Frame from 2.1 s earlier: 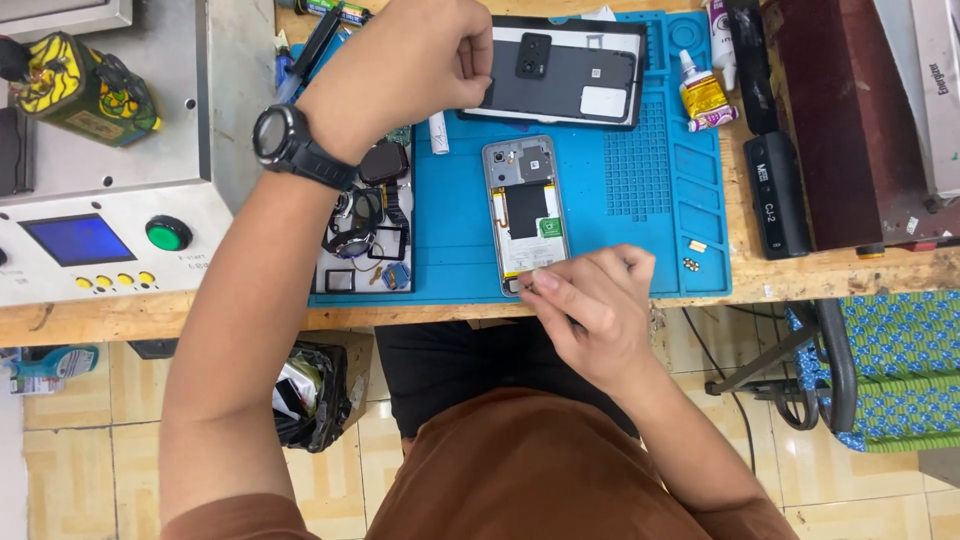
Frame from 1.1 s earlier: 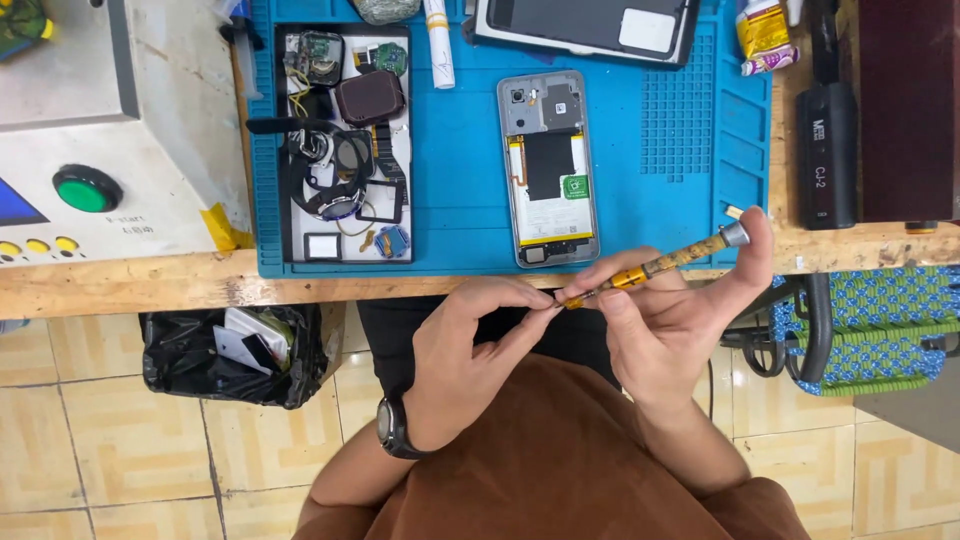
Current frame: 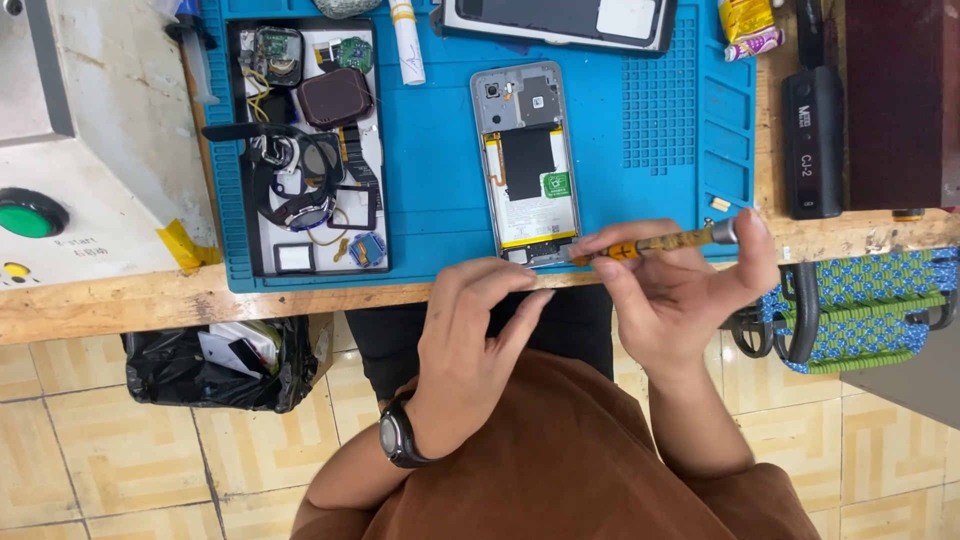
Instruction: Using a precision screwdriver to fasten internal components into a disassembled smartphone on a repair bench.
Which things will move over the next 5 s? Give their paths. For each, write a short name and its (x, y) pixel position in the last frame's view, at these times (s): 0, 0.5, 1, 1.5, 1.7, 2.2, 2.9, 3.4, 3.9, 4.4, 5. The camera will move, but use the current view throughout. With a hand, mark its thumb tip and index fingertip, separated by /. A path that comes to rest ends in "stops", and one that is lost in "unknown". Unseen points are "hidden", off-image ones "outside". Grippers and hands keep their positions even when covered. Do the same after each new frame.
orange precision screwdriver: (648, 246) (607, 246) (592, 273) (585, 278) (587, 277) (587, 293) (600, 258) (757, 60) (767, 115) (704, 258) (728, 339)
shallow box tray with dark phone back cover: (558, 12) (558, 12) (558, 12) outside outside (693, 109) (666, 100) stops
left hand: (546, 294)/(526, 273) (522, 280)/(510, 259) (468, 88)/(472, 60) (515, 50)/outside (499, 53)/outside (640, 6)/outside outside (553, 235)/(553, 210) (561, 278)/(542, 249) (594, 323)/(593, 309) (574, 321)/(575, 311)
right hand: (604, 259)/(725, 234) (573, 262)/(661, 215) (581, 284)/(625, 262) (575, 274)/(605, 282) (566, 288)/(601, 287) (559, 297)/(580, 309) (589, 250)/(590, 254) (690, 115)/outside (681, 149)/(870, 38) (665, 280)/(804, 194) (631, 306)/(898, 367)

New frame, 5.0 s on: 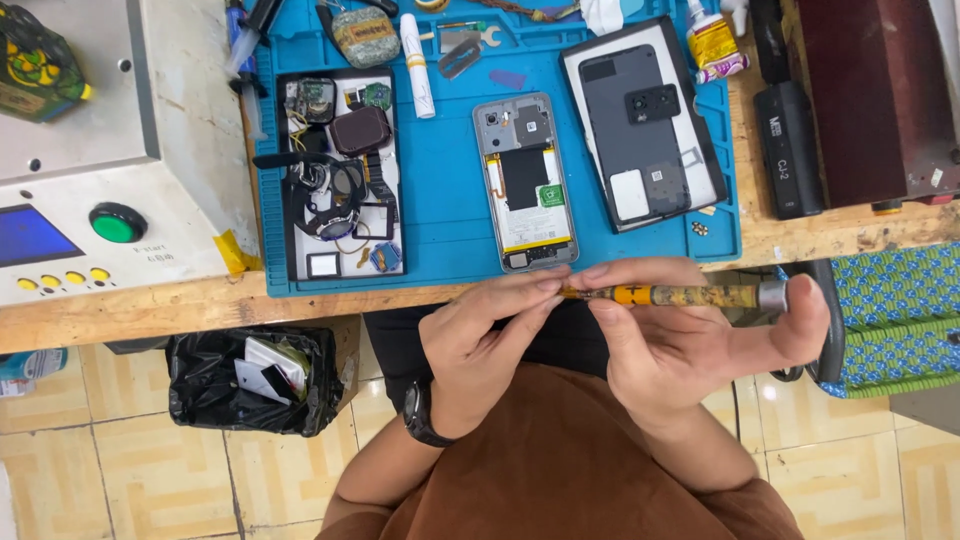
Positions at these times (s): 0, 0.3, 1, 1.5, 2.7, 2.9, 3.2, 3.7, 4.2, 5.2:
orange precision screwdriver: (672, 295) (664, 256) (594, 231) (569, 242) (571, 248) (640, 194) (674, 68) (694, 169) (637, 245) (582, 237)
left hand: (555, 302)/(553, 291) (561, 292)/(546, 263) (522, 276)/(509, 245) (518, 279)/(511, 256) (538, 277)/(533, 252) (539, 277)/(531, 252) (535, 279)/(527, 256) (540, 279)/(524, 240) (551, 305)/(545, 293) (518, 282)/(492, 234)
right hand: (602, 284)/(784, 290) (606, 246)/(755, 231) (569, 249)/(628, 211) (568, 259)/(590, 230) (560, 261)/(587, 219) (610, 223)/(653, 153) (635, 121)/(723, 5) (639, 194)/(768, 92) (597, 262)/(713, 182) (554, 258)/(630, 215)

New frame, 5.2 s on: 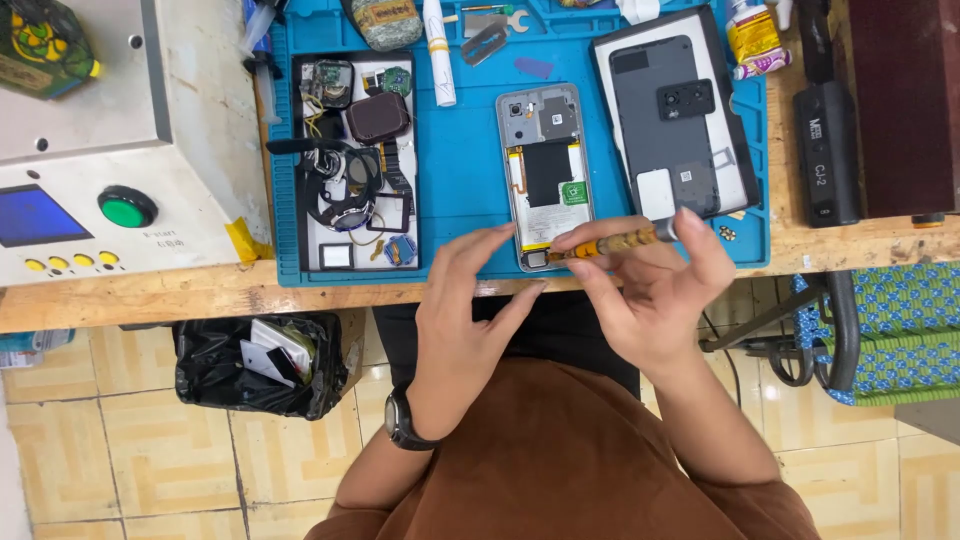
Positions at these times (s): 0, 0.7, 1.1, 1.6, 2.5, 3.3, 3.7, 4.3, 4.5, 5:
orange precision screwdriver: (612, 243) (553, 256) (533, 260) (533, 259) (610, 261) (690, 184) (732, 144) (741, 201) (697, 236) (682, 239)
left hand: (537, 284)/(513, 233) (528, 279)/(507, 228) (528, 278)/(495, 220) (530, 280)/(491, 215) (539, 282)/(497, 223) (548, 280)/(509, 220) (549, 282)/(505, 220) (590, 304)/(562, 256) (612, 315)/(585, 271) (579, 304)/(574, 291)
right hand: (578, 262)/(671, 225) (536, 269)/(578, 216) (520, 283)/(547, 246) (510, 292)/(540, 232) (537, 254)/(573, 233) (559, 258)/(550, 209) (688, 182)/(795, 88) (681, 226)/(848, 128) (648, 265)/(800, 166) (635, 267)/(781, 174)

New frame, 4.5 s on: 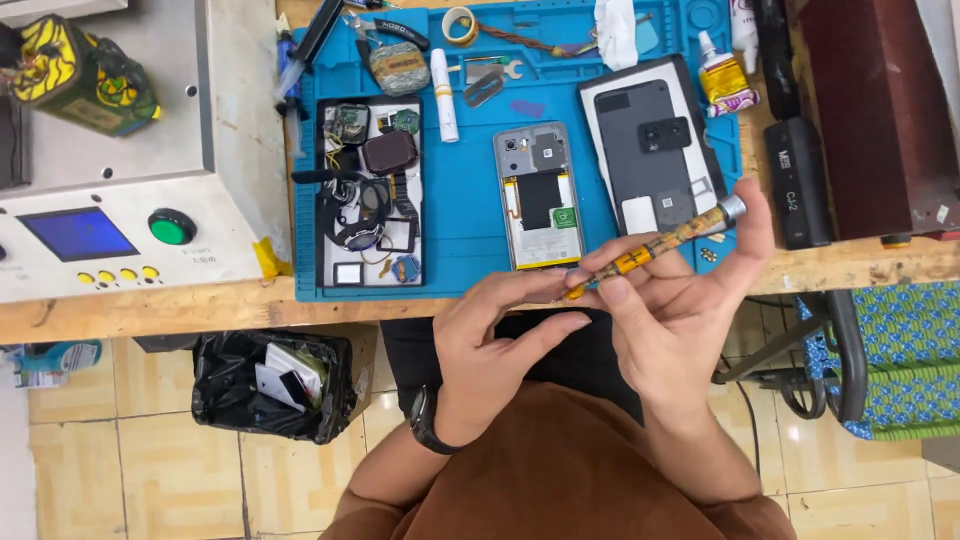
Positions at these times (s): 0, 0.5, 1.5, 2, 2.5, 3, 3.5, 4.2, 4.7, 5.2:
orange precision screwdriver: (654, 249) (643, 252) (657, 274) (651, 285) (618, 247) (636, 233) (621, 244) (605, 250) (601, 254) (598, 261)
left hand: (582, 319)/(556, 279) (554, 311)/(548, 297) (552, 310)/(542, 298) (543, 313)/(525, 317) (470, 272)/(490, 274) (475, 272)/(480, 264) (494, 273)/(491, 266) (474, 271)/(486, 270) (491, 273)/(491, 266) (493, 276)/(488, 275)
right hand: (612, 275)/(738, 188) (602, 277)/(726, 196) (601, 289)/(757, 239) (592, 290)/(742, 259) (587, 261)/(660, 220) (614, 246)/(672, 207) (600, 259)/(646, 223) (597, 259)/(639, 228) (595, 261)/(625, 237) (583, 263)/(618, 242)

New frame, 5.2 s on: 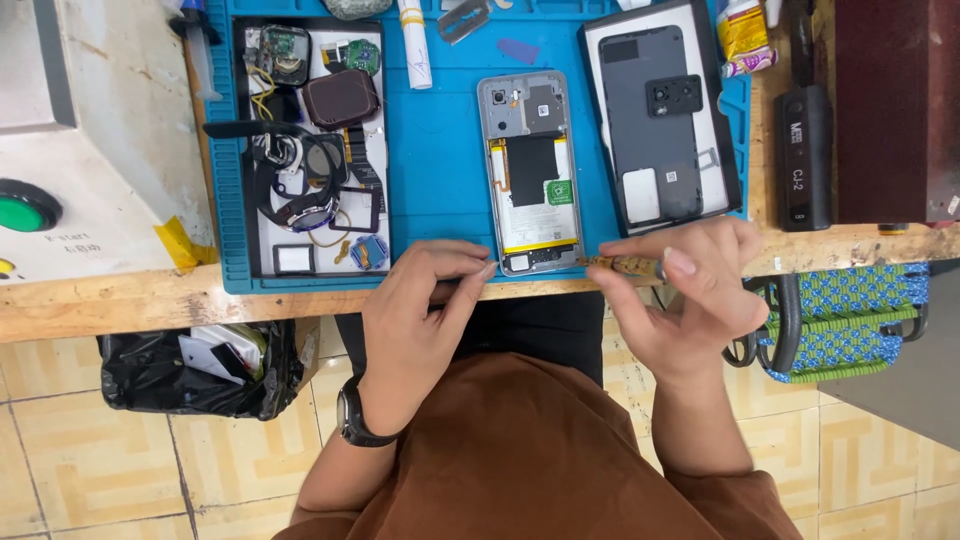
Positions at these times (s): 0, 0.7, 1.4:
orange precision screwdriver: (624, 266) (692, 273) (692, 288)
left hand: (484, 271)/(478, 271) (537, 302)/(527, 304) (580, 322)/(574, 316)
right hand: (598, 261)/(662, 251) (621, 275)/(782, 230) (625, 296)/(805, 248)

